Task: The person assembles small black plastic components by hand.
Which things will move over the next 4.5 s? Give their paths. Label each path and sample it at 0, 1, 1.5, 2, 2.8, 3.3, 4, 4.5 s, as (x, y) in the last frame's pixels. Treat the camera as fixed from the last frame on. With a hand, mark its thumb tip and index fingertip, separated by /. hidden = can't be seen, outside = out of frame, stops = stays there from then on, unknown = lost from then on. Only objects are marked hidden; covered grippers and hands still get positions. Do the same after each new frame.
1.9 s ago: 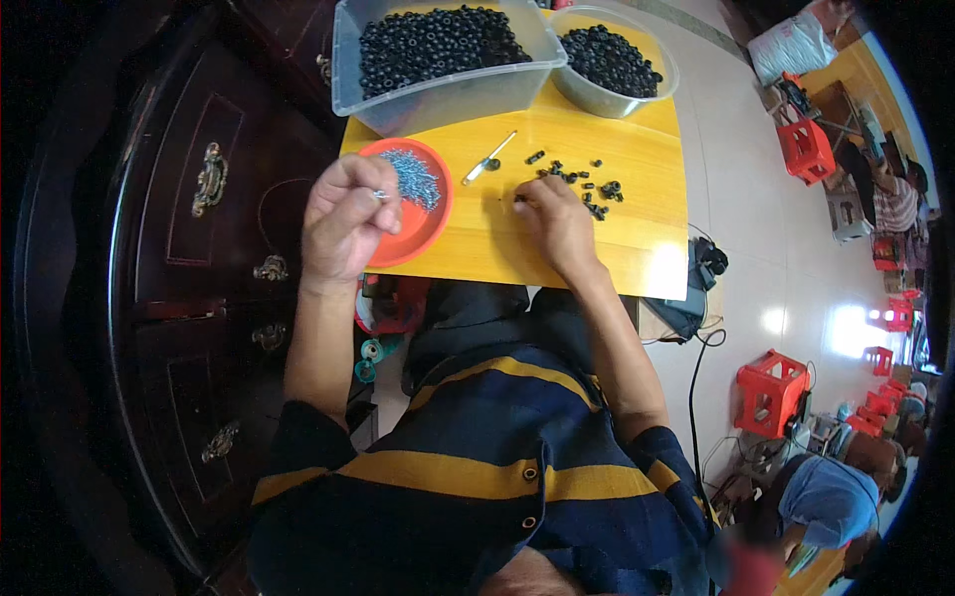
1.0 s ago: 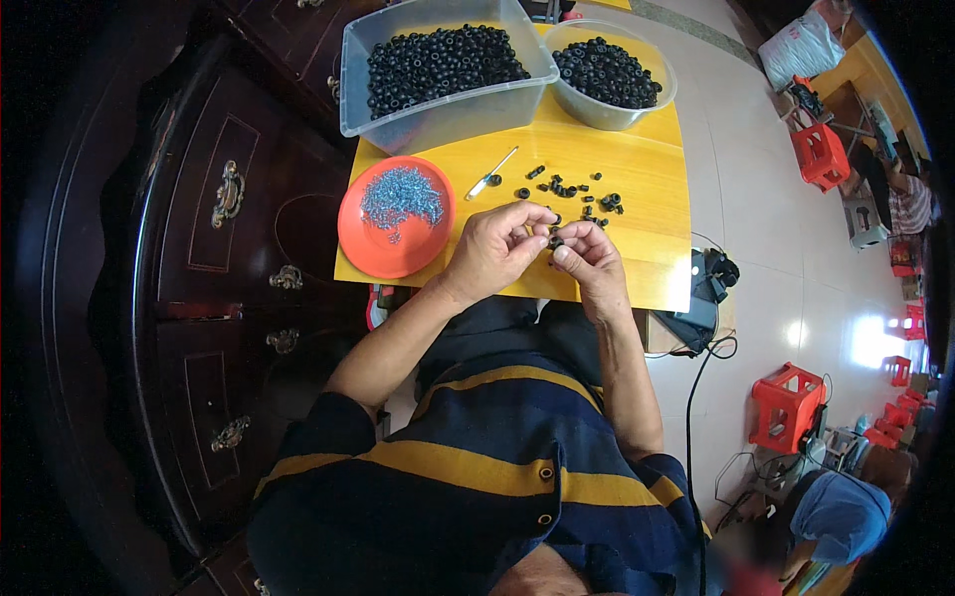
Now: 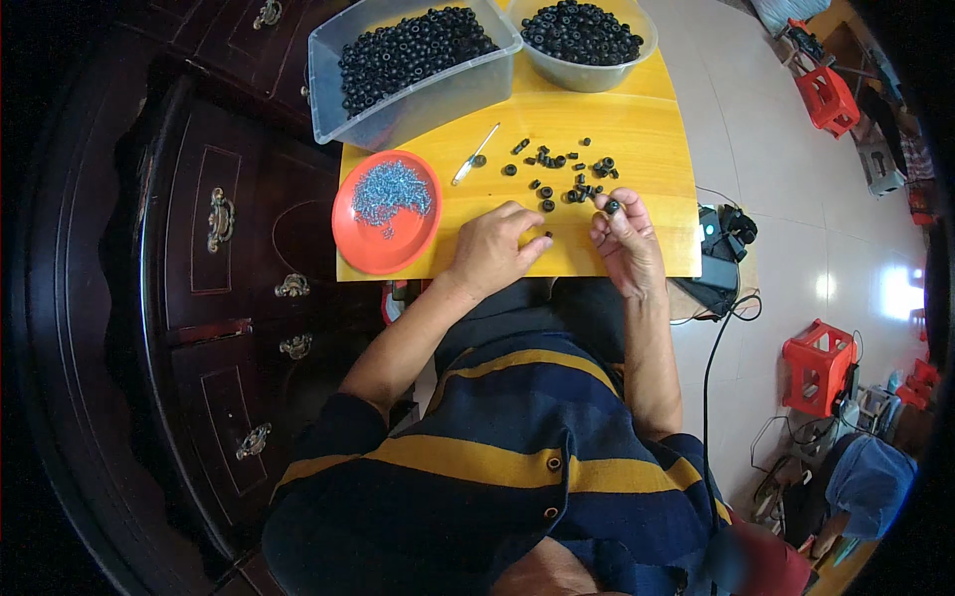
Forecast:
black plastic ring component: (612, 206) (602, 203) (583, 220) (588, 220) (585, 215) (584, 213) hidden hidden
small black plastic insert: (548, 234) (556, 208) hidden hidden hidden hidden hidden hidden
left hand: (546, 242)/(539, 222) (552, 213)/(555, 200) (579, 223)/(582, 211) (583, 220)/(583, 212) (580, 222)/(589, 208) (580, 221)/(593, 191) (581, 220)/(593, 197) (573, 214)/(588, 193)
right hand: (615, 214)/(612, 193) (611, 209)/(603, 192) (590, 222)/(581, 209) (595, 221)/(587, 211) (588, 218)/(573, 211) (597, 206)/(577, 196) (594, 207)/(577, 206) (586, 207)/(570, 203)

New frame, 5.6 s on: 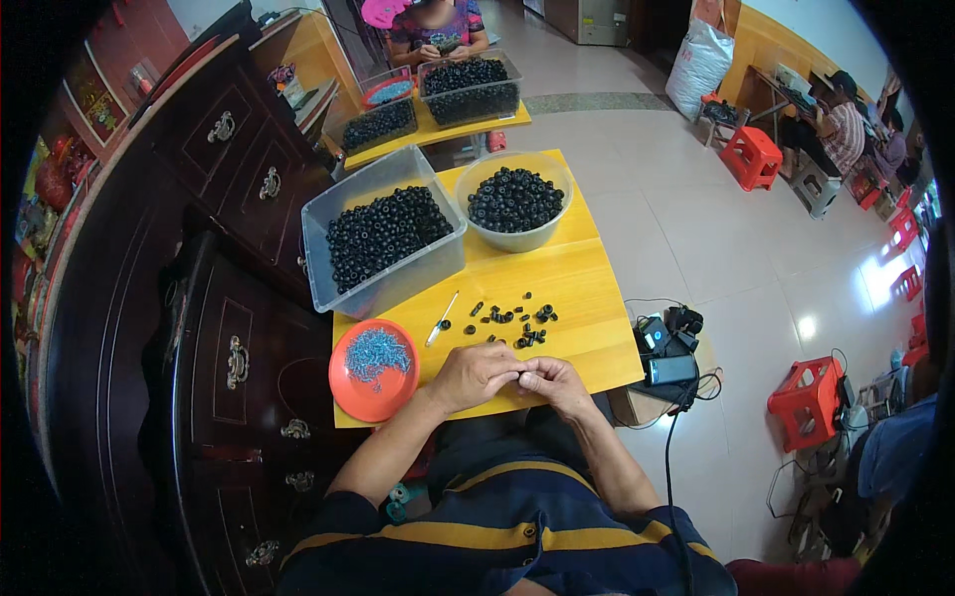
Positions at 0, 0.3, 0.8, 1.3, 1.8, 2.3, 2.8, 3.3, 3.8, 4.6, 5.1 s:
left hand: (516, 375)/(525, 366) (512, 377)/(520, 359) (518, 372)/(520, 346) (514, 370)/(516, 354) (517, 367)/(521, 341) (509, 370)/(511, 351) (513, 374)/(515, 348) (505, 375)/(516, 361) stops
right hand: (522, 376)/(514, 372) (522, 369)/(511, 368) (523, 358)/(512, 360) (526, 356)/(510, 362) (524, 354)/(510, 358) (520, 357)/(504, 362) (521, 358)/(500, 359) (518, 368)/(502, 378) (513, 371)/(501, 380) (515, 368)/(503, 373) (520, 363)/(508, 372)

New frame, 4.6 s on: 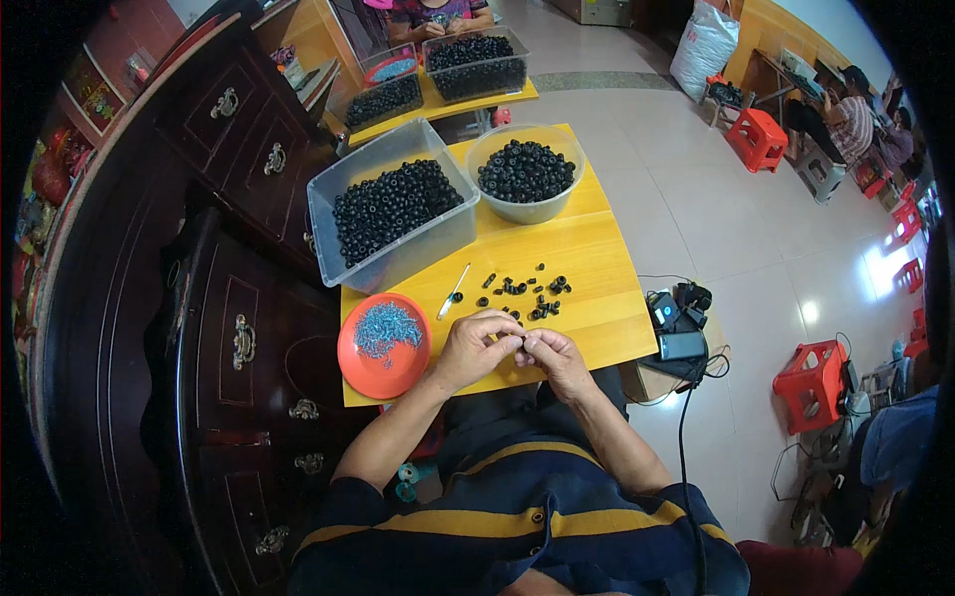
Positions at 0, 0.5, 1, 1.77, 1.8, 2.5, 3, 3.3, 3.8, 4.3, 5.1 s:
right hand: (530, 340)/(517, 345) (534, 334)/(522, 343) (537, 331)/(521, 334) (539, 329)/(517, 329) (539, 329)/(517, 329) (534, 334)/(511, 334) (529, 338)/(515, 339) (533, 333)/(526, 336) (533, 334)/(525, 334) (533, 331)/(523, 326) (524, 348)/(517, 346)

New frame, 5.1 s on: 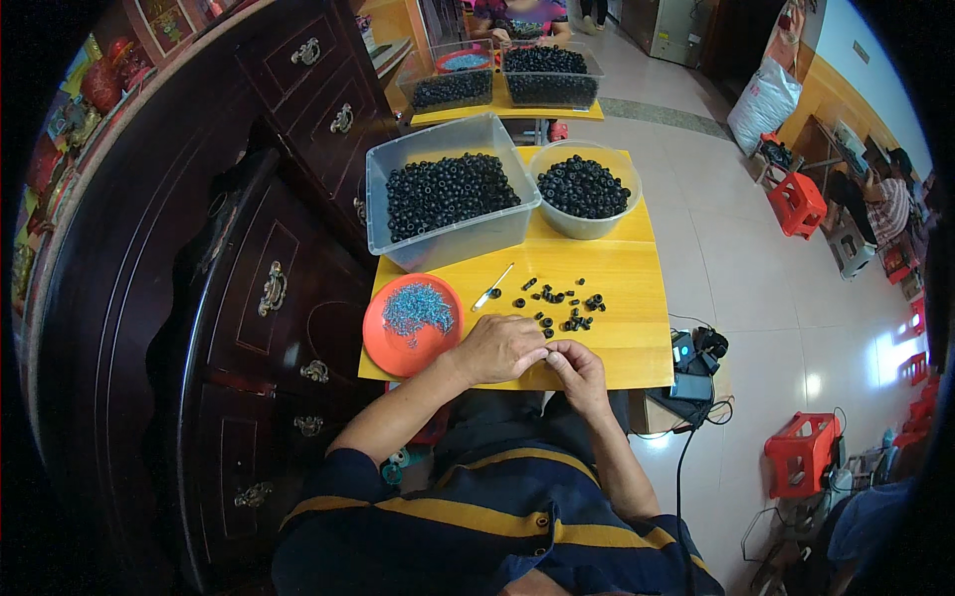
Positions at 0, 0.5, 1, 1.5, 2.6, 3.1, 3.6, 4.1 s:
left hand: (542, 355)/(538, 349) (547, 354)/(544, 346) (542, 351)/(546, 344) (543, 350)/(544, 343) (535, 356)/(540, 349) (533, 356)/(537, 349) (534, 358)/(540, 350) (546, 361)/(555, 339)

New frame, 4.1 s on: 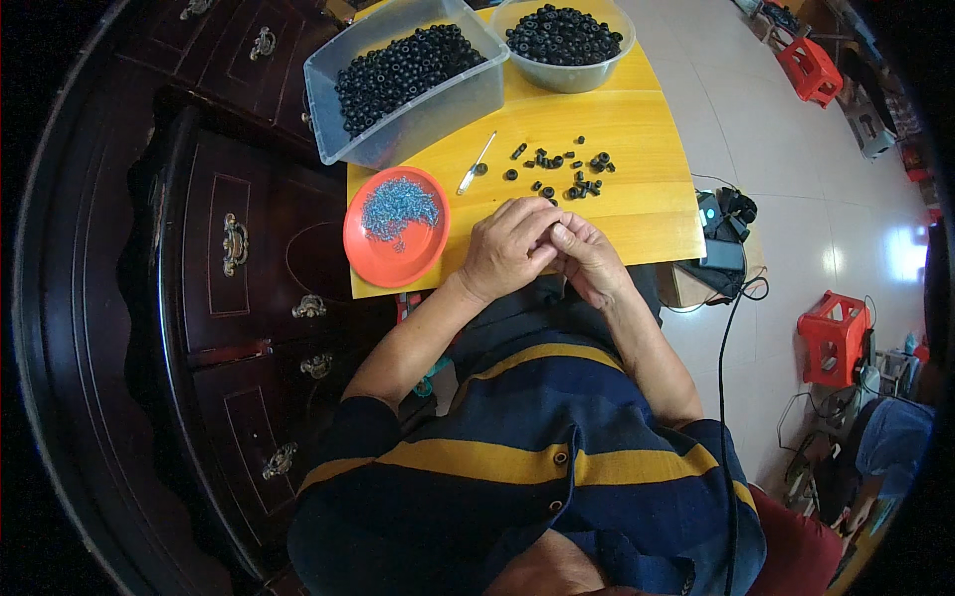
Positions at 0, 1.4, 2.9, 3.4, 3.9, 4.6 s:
black plastic ring component: (554, 228) (557, 223) (561, 228) (561, 223) (560, 218) (565, 209)
left hand: (554, 240)/(560, 213) (552, 228)/(559, 207) (557, 228)/(560, 218) (557, 232)/(560, 220) (563, 229)/(559, 213) (571, 222)/(566, 202)
right hand: (555, 226)/(543, 225) (568, 222)/(552, 217) (566, 232)/(565, 225) (566, 230)/(566, 226) (575, 219)/(565, 218) (618, 192)/(606, 189)

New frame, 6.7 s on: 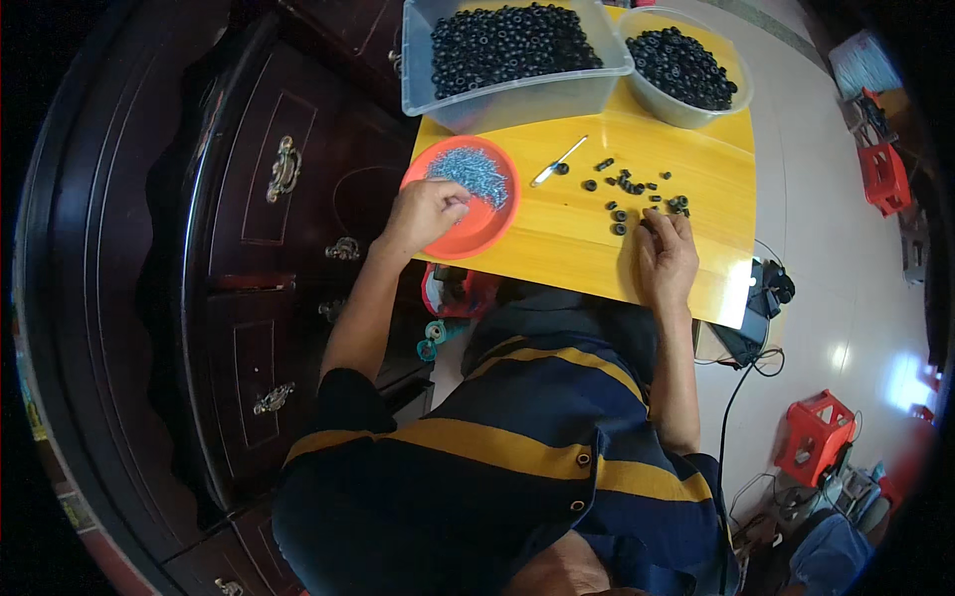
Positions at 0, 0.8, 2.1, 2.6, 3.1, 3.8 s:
left hand: (461, 203)/(462, 193) (457, 214)/(463, 204) (453, 217)/(450, 212) (467, 225)/(469, 217) (478, 225)/(485, 216) (479, 214)/(477, 211)

